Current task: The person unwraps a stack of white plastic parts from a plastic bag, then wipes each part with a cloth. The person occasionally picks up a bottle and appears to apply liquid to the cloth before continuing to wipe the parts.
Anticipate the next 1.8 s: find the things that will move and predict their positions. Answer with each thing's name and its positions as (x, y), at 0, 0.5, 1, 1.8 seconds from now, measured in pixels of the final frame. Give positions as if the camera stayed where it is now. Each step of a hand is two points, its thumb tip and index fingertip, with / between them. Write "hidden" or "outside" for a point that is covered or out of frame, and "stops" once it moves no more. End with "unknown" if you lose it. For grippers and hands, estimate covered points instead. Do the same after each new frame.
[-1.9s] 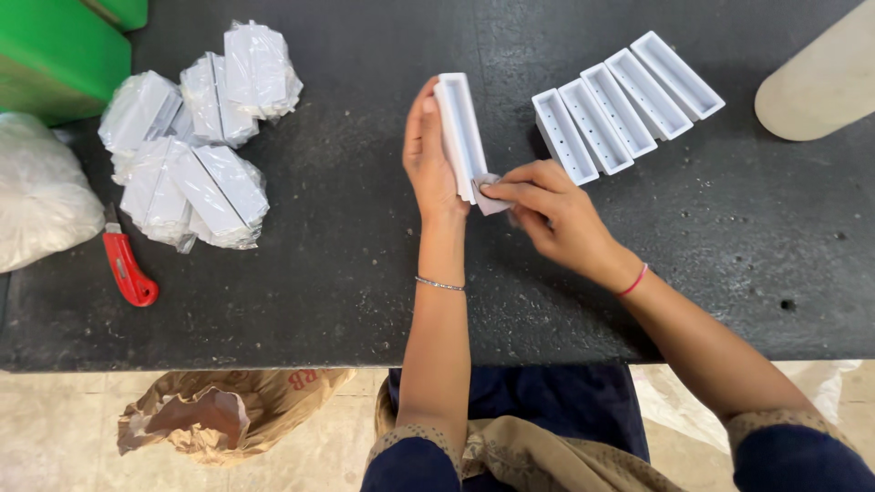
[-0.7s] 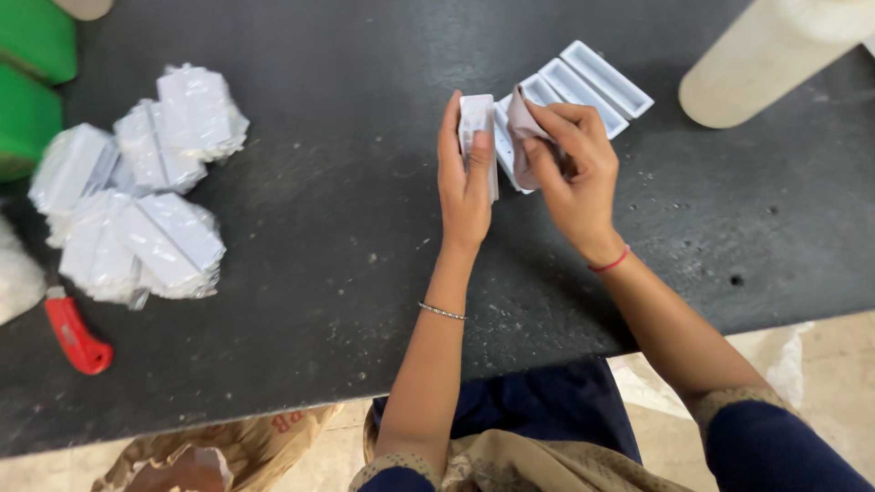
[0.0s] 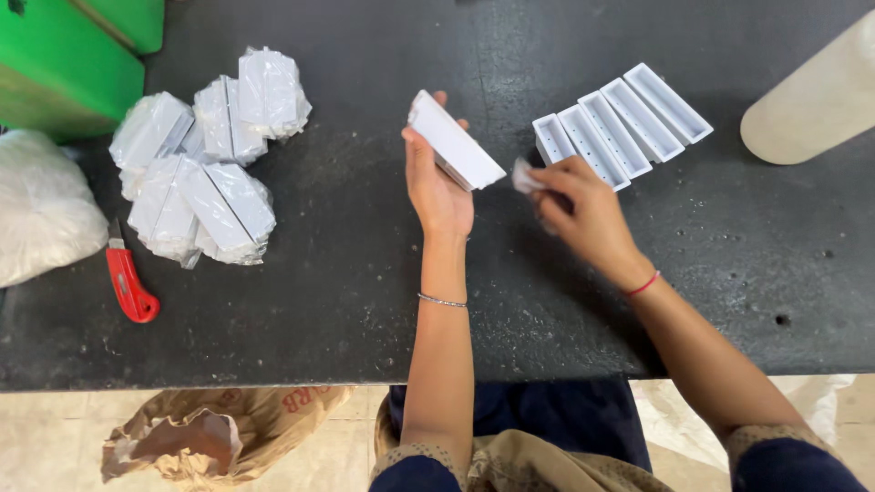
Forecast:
grey wiping cloth: (526, 178) (591, 128) (566, 154) (589, 141)
white rectangular plastic casing: (455, 141) (541, 144) (516, 137) (477, 161)
left hand: (412, 130)/(426, 95) (537, 159)/(546, 111) (528, 146)/(515, 107) (450, 126)/(482, 104)
right hand: (541, 199)/(529, 175) (595, 154)/(596, 124) (584, 171)/(568, 142) (605, 154)/(590, 130)

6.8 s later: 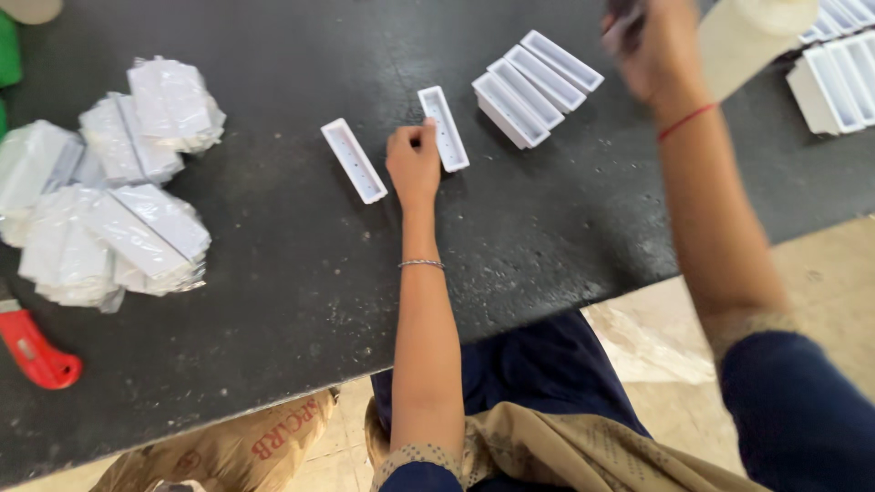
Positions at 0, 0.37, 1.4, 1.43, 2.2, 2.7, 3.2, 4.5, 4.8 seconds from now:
grey wiping cloth: (625, 27) (517, 72) (480, 83) (480, 83) (476, 93) (466, 109) (471, 114) (467, 99) (470, 108)
left hand: (431, 113)/(425, 126) (437, 122)/(429, 131) (451, 92)/(449, 93) (451, 93)/(448, 93) (465, 112)/(449, 100) (457, 118)/(438, 96) stops
right hand: outside (541, 43)/(499, 48) (503, 84)/(486, 76) (504, 82)/(486, 74) (493, 97)/(498, 74) (484, 99)/(462, 76) (481, 125)/(464, 81) (497, 88)/(464, 88) (490, 94)/(470, 98)

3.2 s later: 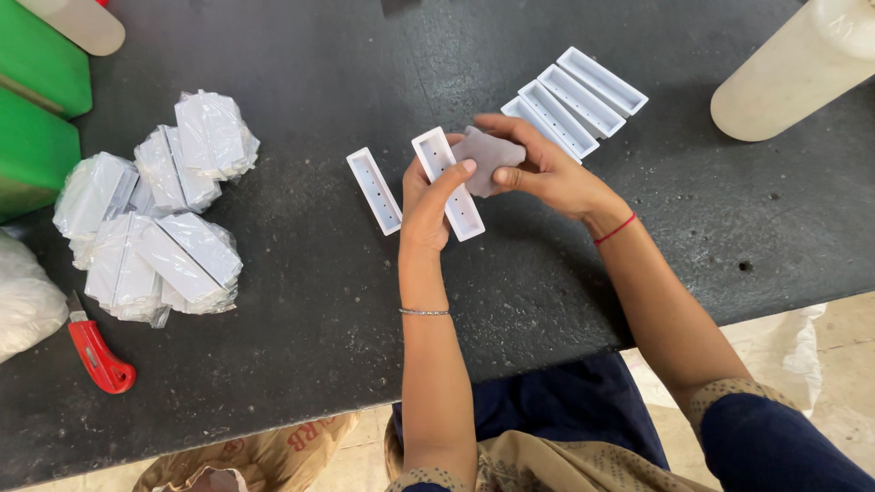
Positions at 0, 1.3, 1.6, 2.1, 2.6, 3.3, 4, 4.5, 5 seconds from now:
grey wiping cloth: (487, 159) (483, 142) (486, 151) (498, 147) (511, 129) (450, 186) (483, 159) (447, 217) (497, 147)
white rectangular plastic casing: (448, 184) (450, 181) (453, 183) (472, 179) (463, 171) (454, 172) (463, 173) (384, 173) (408, 166)
left hand: (467, 165)/(461, 140) (468, 158)/(454, 138) (469, 158)/(457, 140) (443, 141)/(462, 137) (438, 141)/(464, 139) (429, 144)/(435, 128) (436, 136)/(451, 118) (342, 174)/(337, 146) (373, 147)/(410, 139)
right hand: (495, 174)/(480, 123) (512, 136)/(480, 131) (505, 141)/(486, 142) (504, 148)/(491, 128) (506, 146)/(500, 111) (486, 197)/(453, 189) (504, 174)/(474, 157) (456, 227)/(436, 210) (505, 152)/(491, 133)

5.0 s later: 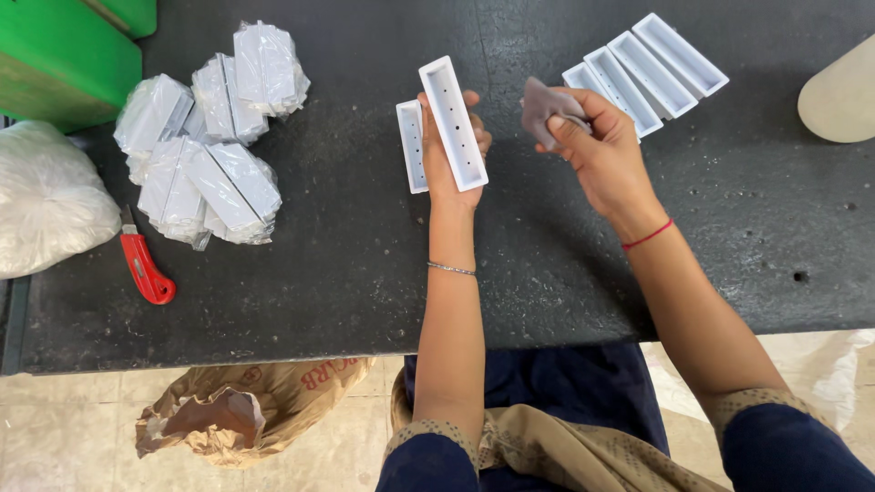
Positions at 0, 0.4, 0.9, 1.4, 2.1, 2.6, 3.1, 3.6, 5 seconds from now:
grey wiping cloth: (548, 112) (561, 100) (549, 101) (503, 154) (536, 124) (551, 108) (535, 120) (535, 188) (521, 127)
white rectangular plastic casing: (453, 123) (469, 127) (517, 151) (484, 140) (467, 137) (478, 150) (503, 158) (464, 140) (437, 130)
left hand: (419, 99)/(458, 95) (448, 91)/(475, 65) (497, 107)/(521, 92) (457, 99)/(481, 74) (442, 96)/(464, 71) (465, 101)/(500, 90) (503, 109)/(533, 90) (441, 97)/(445, 73) (386, 111)/(407, 93)
right hand: (556, 118)/(544, 96) (567, 107)/(557, 86) (562, 108)/(558, 79) (521, 171)/(492, 150) (556, 130)/(535, 114) (563, 116)/(552, 92) (546, 130)/(534, 111) (557, 191)/(525, 186) (537, 145)/(516, 124)

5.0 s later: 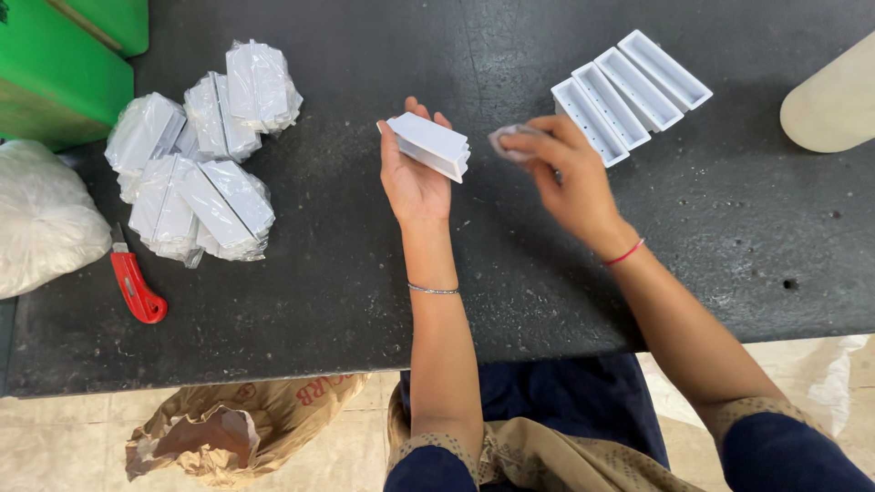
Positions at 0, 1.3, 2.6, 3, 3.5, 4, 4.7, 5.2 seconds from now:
grey wiping cloth: (513, 142) (561, 112) (543, 106) (481, 167) (545, 102) (479, 184) (507, 177) (503, 181)
white rectangular plastic casing: (429, 145) (490, 131) (531, 155) (459, 128) (534, 147) (419, 124) (457, 122) (482, 136)
left hand: (379, 127)/(399, 110) (450, 118)/(464, 90) (518, 121)/(520, 88) (424, 114)/(436, 81) (511, 118)/(524, 85) (369, 125)/(366, 88) (415, 112)/(430, 74) (358, 140)/(347, 122)
right hand: (528, 160)/(507, 140) (567, 115)/(558, 96) (550, 133)/(541, 98) (510, 189)/(478, 162) (550, 140)/(537, 100) (511, 195)/(473, 180) (508, 183)/(492, 155) (508, 182)/(496, 165)

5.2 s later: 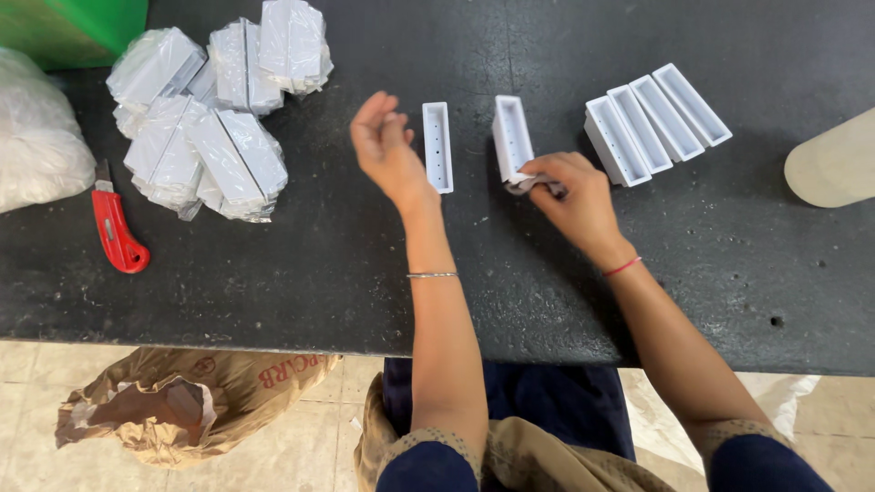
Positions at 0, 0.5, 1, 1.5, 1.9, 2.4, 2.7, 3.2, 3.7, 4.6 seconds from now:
grey wiping cloth: (530, 184) (475, 198) (700, 111) (716, 112) (703, 114) (686, 118) (636, 127) (621, 129) (603, 122) (614, 118)
white rectangular plastic casing: (513, 138) (459, 147) stops
white rectangular plastic casing: (617, 141) (617, 141) (617, 141) (626, 145) (596, 153) (565, 158) (563, 148) (556, 152) (583, 171) (577, 160)
left hand: (391, 119)/(384, 98) (403, 115)/(401, 102) (535, 122)/(529, 120) (616, 165)/(599, 171) (583, 171)/(567, 175) (566, 178)/(532, 170) (565, 154)/(545, 146) (534, 131)/(545, 119) (563, 134)/(579, 117) (555, 128)/(573, 111)
right hand: (535, 187)/(527, 168) (490, 207)/(463, 183) (699, 123)/(705, 94) (725, 117)/(741, 97) (710, 118)/(721, 99) (692, 120)/(702, 102) (648, 132)/(647, 105) (651, 125)/(632, 104) (610, 138)/(612, 113) (619, 140)/(618, 117)

